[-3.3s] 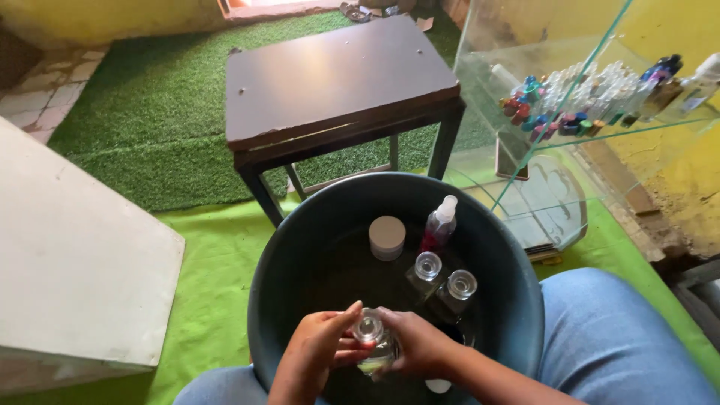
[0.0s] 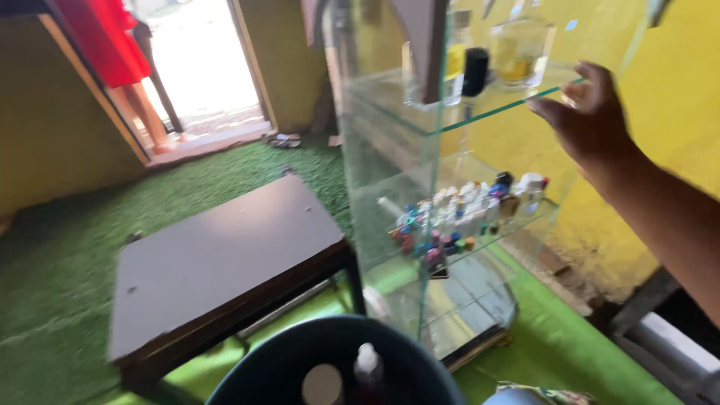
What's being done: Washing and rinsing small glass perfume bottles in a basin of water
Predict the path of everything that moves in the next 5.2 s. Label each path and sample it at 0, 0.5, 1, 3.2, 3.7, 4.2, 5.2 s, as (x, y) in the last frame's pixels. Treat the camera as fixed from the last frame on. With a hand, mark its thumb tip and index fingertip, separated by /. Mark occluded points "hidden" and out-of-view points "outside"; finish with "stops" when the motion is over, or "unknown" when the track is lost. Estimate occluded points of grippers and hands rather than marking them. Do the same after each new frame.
white cream jar: (323, 386) (323, 386) (323, 386) hidden hidden outside outside

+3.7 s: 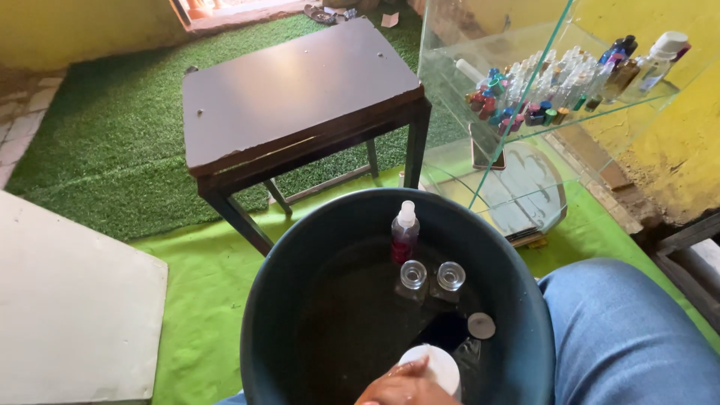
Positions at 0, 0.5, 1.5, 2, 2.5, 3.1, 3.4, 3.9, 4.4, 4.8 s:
white cream jar: hidden (384, 392) (409, 372) (419, 377) (411, 350) (413, 376) (436, 404) (454, 388) (428, 387) outside

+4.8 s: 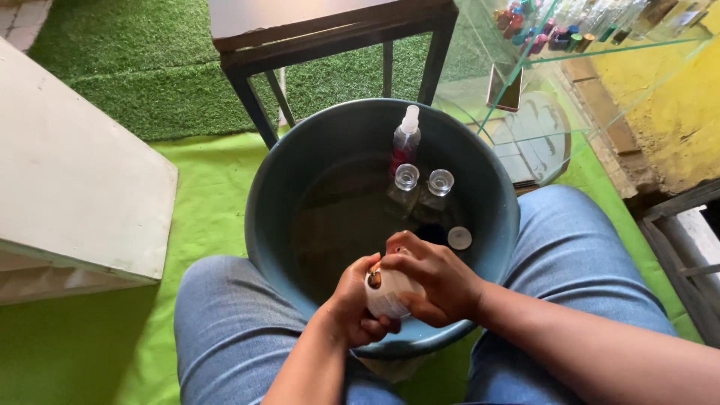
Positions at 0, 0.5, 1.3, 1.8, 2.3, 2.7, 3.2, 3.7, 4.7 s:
white cream jar: (390, 292) (404, 272) (344, 240) (353, 248) (355, 239) (352, 242) (339, 256) (363, 270) (362, 255)
black scrub brush with blue bristles: (430, 236) (430, 236) (430, 236) (403, 280) (400, 274) (397, 268) (388, 256) (388, 242) (388, 233)
left hand: (375, 254)/(403, 294) (400, 251)/(383, 259) (344, 225)/(332, 241) (367, 240)/(336, 248) (355, 219)/(340, 227) (349, 223)/(341, 225) (348, 245)/(316, 250) (363, 243)/(369, 256) (343, 234)/(357, 249)
right hand: (404, 298)/(383, 263) (398, 240)/(395, 256) (423, 273)/(421, 260) (418, 260)/(429, 269) (407, 316)/(384, 289) (410, 257)/(409, 262) (419, 285)/(398, 246) (399, 280)/(391, 233) (399, 269)/(394, 208)

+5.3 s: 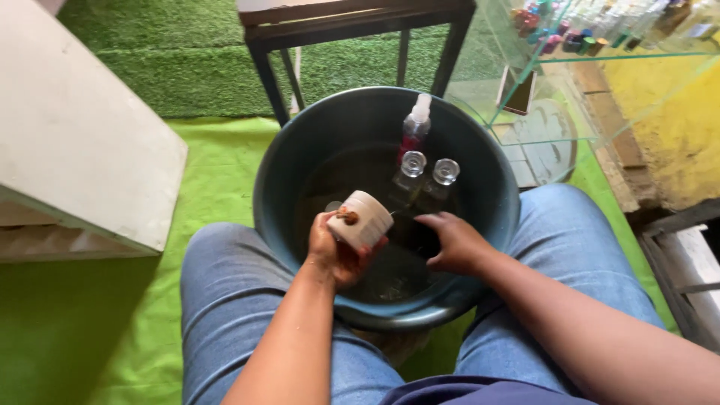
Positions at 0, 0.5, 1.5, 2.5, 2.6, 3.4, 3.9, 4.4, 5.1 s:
white cream jar: (360, 220) (364, 229) (361, 218) (378, 250) (372, 247) (372, 245) (371, 244) stops
black scrub brush with blue bristles: (414, 236) (414, 232) (389, 275) (408, 243) (404, 243) (404, 246) (405, 253) (402, 253) (400, 239)
left hand: (334, 204)/(365, 221) (371, 227)/(365, 231) (354, 200)/(354, 212) (376, 227)/(370, 240) (371, 226)/(363, 240) (373, 226)/(358, 235) (380, 230)/(353, 230) (379, 226)/(352, 230) (371, 218)/(348, 231)
right hand: (430, 265)/(419, 218) (411, 250)/(419, 212) (388, 283)/(381, 267) (405, 259)/(405, 228) (402, 264)/(402, 232) (404, 263)/(400, 230) (399, 264)/(396, 235) (399, 272)/(394, 240) (392, 263)/(397, 219)

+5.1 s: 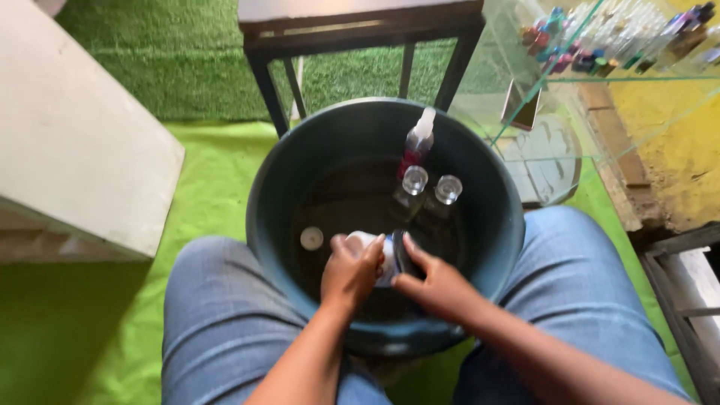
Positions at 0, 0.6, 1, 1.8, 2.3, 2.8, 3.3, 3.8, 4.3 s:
white cream jar: (372, 258) (352, 235) (386, 257) (379, 257) (393, 263) (404, 268) (412, 275) (386, 254) (395, 259)
black scrub brush with blue bristles: (404, 259) (422, 236) (424, 242) (412, 264) (436, 248) (442, 246) (410, 232) hidden hidden
left hand: (375, 237)/(350, 249) (324, 216)/(358, 242) (403, 262)/(388, 257) (400, 275)/(367, 250) (429, 280)/(404, 255) (438, 288)/(417, 259) (429, 301)/(427, 266) (418, 270)/(390, 230) (401, 247)/(396, 227)
right hand: (396, 287)/(402, 238) (436, 272)/(434, 224) (426, 269)/(419, 220) (434, 272)/(408, 236) (433, 264)/(426, 233) (433, 265)/(429, 228) (418, 258)/(423, 234) (415, 227)/(412, 229) (402, 232)/(394, 233)

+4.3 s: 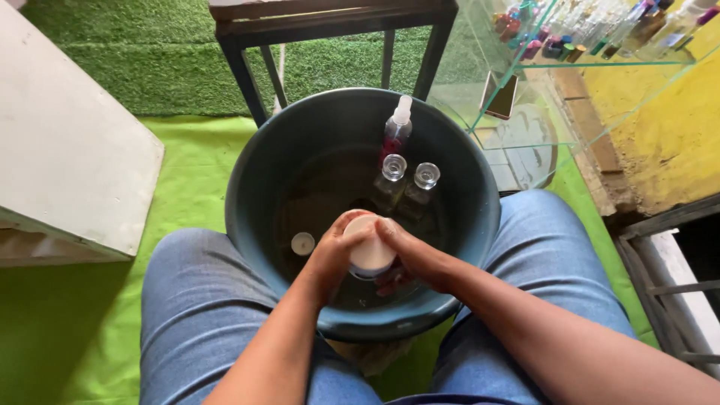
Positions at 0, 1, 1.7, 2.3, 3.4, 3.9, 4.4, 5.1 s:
white cream jar: (369, 246) (344, 245) (319, 252) (308, 248) hidden (355, 254) (377, 261) (381, 255)
left hand: (373, 233)/(370, 215) (357, 227)/(337, 236) (339, 253)/(308, 220) (327, 248)/(292, 221) (336, 240)/(350, 254) (348, 235)/(372, 268) (359, 228)/(387, 278) (363, 237)/(385, 266)
right hand: (374, 219)/(368, 221) (349, 266)/(360, 212) (407, 257)/(422, 258) (334, 280)/(331, 290) (299, 273)/(308, 272) (352, 246)/(336, 222) (388, 204)/(356, 233) (394, 211)/(397, 241)

